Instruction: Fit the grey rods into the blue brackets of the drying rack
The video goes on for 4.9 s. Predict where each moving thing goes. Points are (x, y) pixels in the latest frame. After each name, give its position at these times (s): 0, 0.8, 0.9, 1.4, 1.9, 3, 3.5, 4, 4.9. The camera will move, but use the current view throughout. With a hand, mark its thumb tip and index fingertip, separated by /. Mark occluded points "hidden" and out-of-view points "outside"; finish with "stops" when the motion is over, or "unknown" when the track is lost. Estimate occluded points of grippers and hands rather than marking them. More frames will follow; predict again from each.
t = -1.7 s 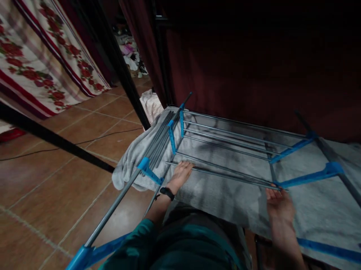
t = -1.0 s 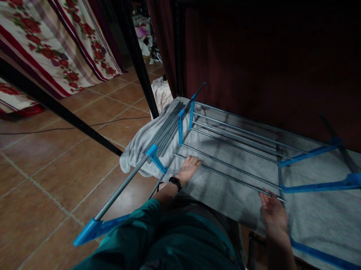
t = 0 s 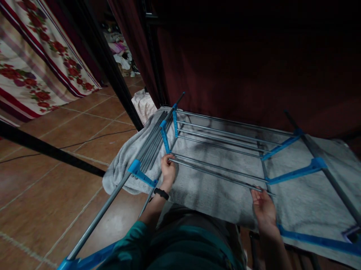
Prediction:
left hand: (174, 161)/(172, 157) (173, 157)/(171, 161) (173, 157)/(172, 161) (178, 159)/(176, 161) (178, 160)/(177, 163) (179, 163)/(177, 162) (178, 162)/(176, 162) (181, 163)/(179, 164) (184, 163)/(181, 166)

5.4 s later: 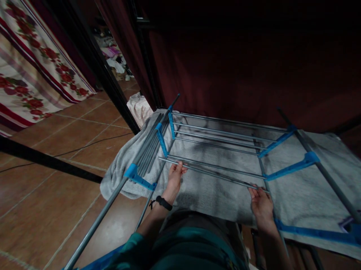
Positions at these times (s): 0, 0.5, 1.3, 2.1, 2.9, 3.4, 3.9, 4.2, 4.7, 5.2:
grey metal rod: (213, 174) (211, 166) (185, 133) (192, 122) (217, 163) (207, 172) (207, 175) (208, 176) (209, 176) (213, 179)
left hand: (183, 162)/(181, 165) (193, 154)/(192, 154) (207, 160)/(206, 155) (206, 164)/(206, 160) (187, 167)/(193, 165) (185, 171)/(191, 170) (186, 174)/(192, 173) (188, 174)/(192, 173) stops

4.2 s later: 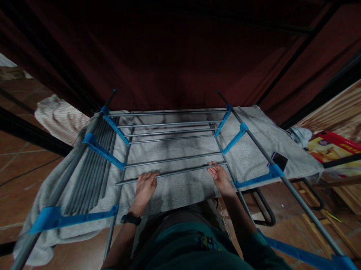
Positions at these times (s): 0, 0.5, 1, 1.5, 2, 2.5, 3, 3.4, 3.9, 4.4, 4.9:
grey metal rod: (176, 172) (177, 172) (183, 173) (187, 174) (185, 171) (185, 172) (184, 172) (181, 170) (183, 166) (187, 163) (186, 163)
left hand: (154, 179)/(160, 176) (156, 179)/(159, 176) (157, 180)/(161, 177) (157, 181)/(160, 179) (152, 181)/(157, 175) (152, 180)/(158, 177) (149, 180)/(152, 175) (138, 179)/(135, 175) (136, 180)/(137, 177) (135, 180)/(136, 177) (132, 178)/(127, 177)
right hand: (214, 166)/(215, 165) (221, 163)/(221, 164) (222, 165)/(223, 166) (223, 169)/(224, 166) (223, 166)/(224, 167) (223, 166)/(224, 168) (222, 166)/(224, 167) (222, 164)/(223, 166) (224, 154)/(225, 155) (227, 150)/(227, 153) (226, 152)/(226, 151)

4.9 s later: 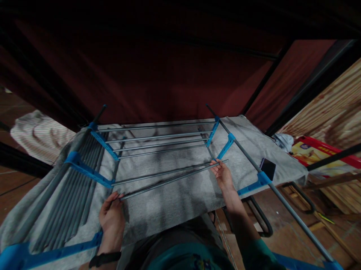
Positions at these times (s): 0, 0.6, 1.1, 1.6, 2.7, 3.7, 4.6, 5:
grey metal rod: (179, 176) (179, 180) (182, 182) (181, 185) (179, 185) (178, 185) (172, 185) (172, 184)
left hand: (120, 198)/(116, 197) (122, 197)/(117, 199) (123, 197)/(122, 198) (124, 195)/(121, 203) (128, 194)/(125, 200) (128, 195)/(125, 201) (128, 197)/(125, 197) (128, 196)/(126, 195)
right hand: (218, 161)/(218, 161) (218, 165)/(217, 166) (217, 173)/(217, 173) (214, 177)/(214, 176) (212, 178)/(212, 177) stops

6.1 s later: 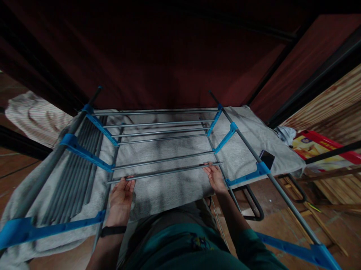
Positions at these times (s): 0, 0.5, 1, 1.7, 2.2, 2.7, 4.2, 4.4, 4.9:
grey metal rod: (169, 171) (171, 171) (175, 172) (175, 170) (175, 165) (182, 158) (203, 153) (204, 152) (208, 151)
left hand: (125, 181)/(123, 182) (127, 182)/(124, 181) (126, 181)/(117, 183) (120, 183)/(111, 185) (115, 185)/(110, 187) (122, 180)/(122, 180) (152, 182)/(153, 178) (153, 182)/(155, 179) (154, 182)/(156, 177)
right hand: (210, 165)/(211, 165) (210, 165)/(211, 165) (212, 167)/(213, 164) (220, 157)/(219, 157) (220, 146)/(217, 146) (215, 144)/(213, 141) (213, 146)/(212, 144) (209, 148)/(208, 145) (205, 152)/(205, 150)

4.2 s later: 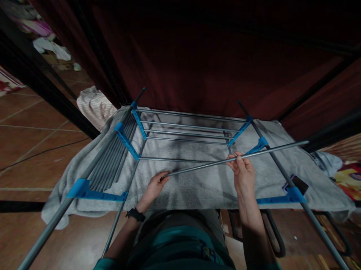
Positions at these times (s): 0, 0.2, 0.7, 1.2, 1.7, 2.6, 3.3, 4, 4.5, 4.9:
grey metal rod: (226, 161) (227, 161) (231, 160) (235, 158) (240, 156) (234, 149) (230, 141) (205, 126) (182, 145) (188, 158)
left hand: (171, 177)/(171, 174) (171, 178)/(173, 176) (172, 178)/(174, 174) (177, 179)/(179, 175) (180, 180)/(183, 175) (190, 180)/(192, 180) (195, 181)/(195, 178) (185, 165)/(187, 162) (194, 161)/(193, 153) (195, 160)/(193, 159)
right hand: (239, 157)/(237, 154) (234, 158)/(233, 154) (229, 161)/(229, 159) (228, 160)/(228, 158) (214, 165)/(214, 162) (204, 169)/(204, 165) (198, 173)/(197, 168) (208, 172)/(205, 167) (215, 175)/(212, 169) (221, 174)/(218, 170)

